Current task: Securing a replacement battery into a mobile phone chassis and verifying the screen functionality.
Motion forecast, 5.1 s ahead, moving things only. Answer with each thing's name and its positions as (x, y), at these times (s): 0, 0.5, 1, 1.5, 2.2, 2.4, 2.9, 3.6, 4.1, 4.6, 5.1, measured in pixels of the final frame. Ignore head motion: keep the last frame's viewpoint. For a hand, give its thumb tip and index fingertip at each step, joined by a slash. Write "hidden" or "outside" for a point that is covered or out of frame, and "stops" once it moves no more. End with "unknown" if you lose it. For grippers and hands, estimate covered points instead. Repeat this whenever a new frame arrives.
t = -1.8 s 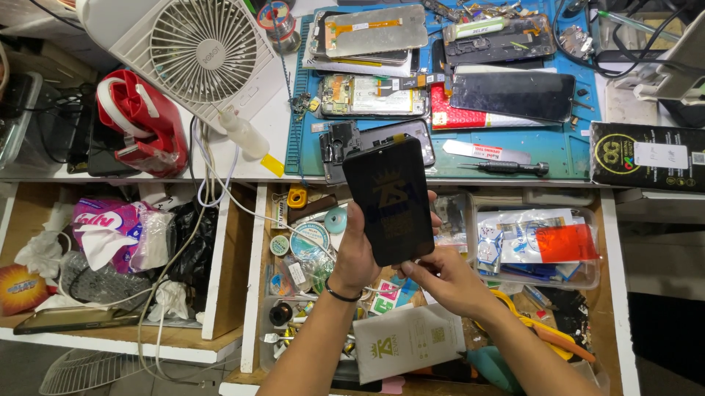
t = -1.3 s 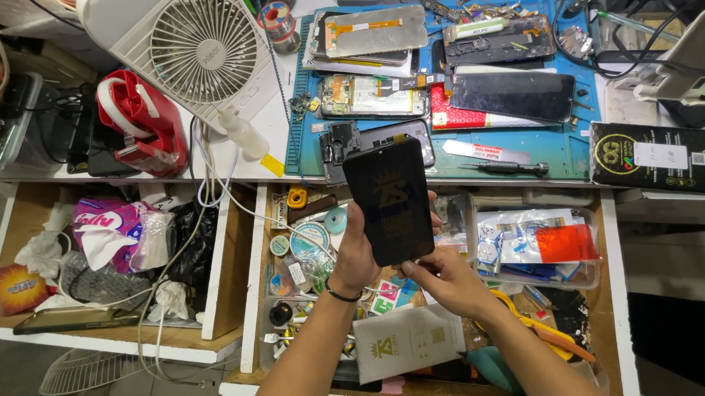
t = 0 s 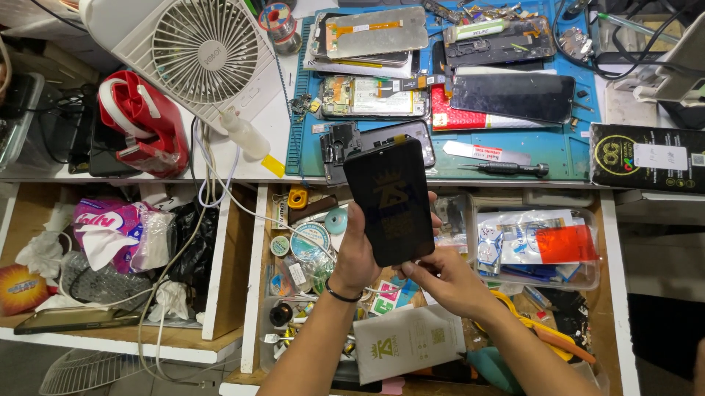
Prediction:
left hand: (351, 197)/(427, 186) (352, 194)/(429, 186) (352, 198)/(428, 189) (351, 201)/(427, 189) (352, 200)/(428, 191) (352, 199)/(428, 191) (351, 197)/(429, 190) (353, 195)/(431, 187) (354, 197)/(425, 182) (354, 203)/(426, 189) (371, 208)/(432, 190)
right hand: (402, 264)/(401, 281) (403, 264)/(402, 281) (403, 264)/(402, 280) (403, 264)/(402, 281) (404, 264)/(403, 281) (403, 264)/(403, 280) (402, 265)/(401, 281) (402, 264)/(407, 282) (402, 262)/(413, 280) (400, 267)/(425, 284) (486, 238)/(477, 191)

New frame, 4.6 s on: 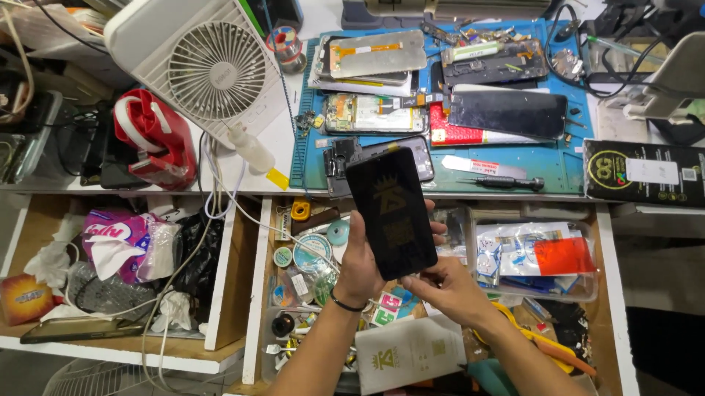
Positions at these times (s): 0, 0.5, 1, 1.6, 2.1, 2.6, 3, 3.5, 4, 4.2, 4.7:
black smartphone with exposed back: (393, 215) (404, 219) (428, 232) (429, 235) (447, 250) (454, 236) (449, 235) (400, 228) (383, 220) (385, 220) (392, 214)
left hand: (356, 219)/(425, 205) (372, 224)/(431, 207) (399, 234)/(438, 210) (396, 236)/(434, 211) (412, 251)/(459, 263) (423, 253)/(461, 249) (446, 264)/(458, 243) (392, 225)/(431, 218) (371, 219)/(415, 215) (373, 218)/(417, 212) (388, 219)/(418, 199)
right hand: (401, 282)/(426, 299) (483, 254)/(474, 208) (451, 265)/(465, 211) (457, 270)/(472, 217) (484, 277)/(501, 219) (470, 264)/(499, 210) (473, 262)/(498, 208) (486, 262)/(473, 206) (471, 258)/(445, 225) (456, 265)/(439, 273) (428, 265)/(426, 277)

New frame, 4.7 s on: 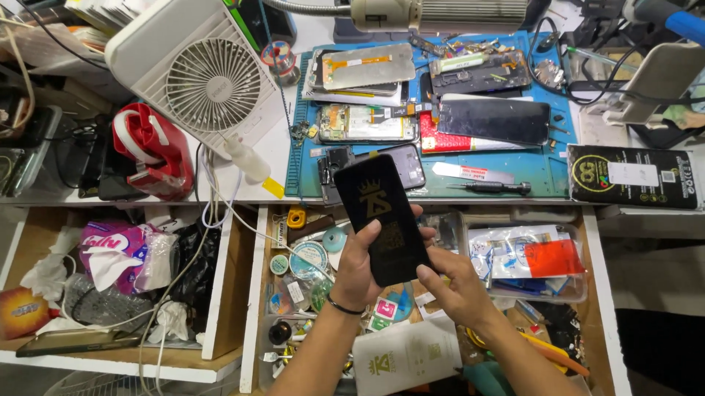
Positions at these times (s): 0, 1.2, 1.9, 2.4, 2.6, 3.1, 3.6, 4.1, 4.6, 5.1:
black smartphone with exposed back: (383, 220) (435, 250) (444, 264) (406, 230) (399, 226) (401, 229) (400, 228) (404, 229) (404, 231) (441, 228)
left hand: (379, 224)/(408, 205) (437, 257)/(445, 245) (446, 276)/(456, 268) (406, 231)/(420, 214) (399, 226)/(416, 208) (399, 225)/(416, 206) (365, 215)/(425, 207) (365, 216)/(425, 206) (373, 219)/(424, 205) (438, 264)/(434, 215)
right hand: (420, 269)/(418, 281) (460, 233)/(447, 252) (504, 233)/(466, 264) (512, 231)/(449, 235) (503, 234)/(446, 231) (496, 239)/(440, 226) (494, 239)/(441, 228) (493, 238)/(440, 228) (492, 239)/(440, 229) (463, 264)/(439, 217)

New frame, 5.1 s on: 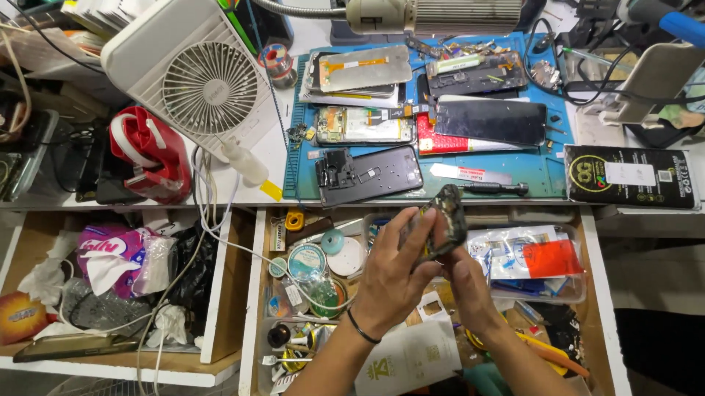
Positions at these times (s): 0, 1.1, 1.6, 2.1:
black smartphone with exposed back: (438, 228) (449, 239) (431, 256) (421, 274)
left hand: (435, 264)/(431, 214) (447, 272)/(427, 211) (408, 233)/(412, 211) (410, 241)/(416, 234)
right hand: (460, 264)/(437, 216) (460, 235)/(445, 213) (436, 250)/(419, 248) (421, 278)/(433, 292)

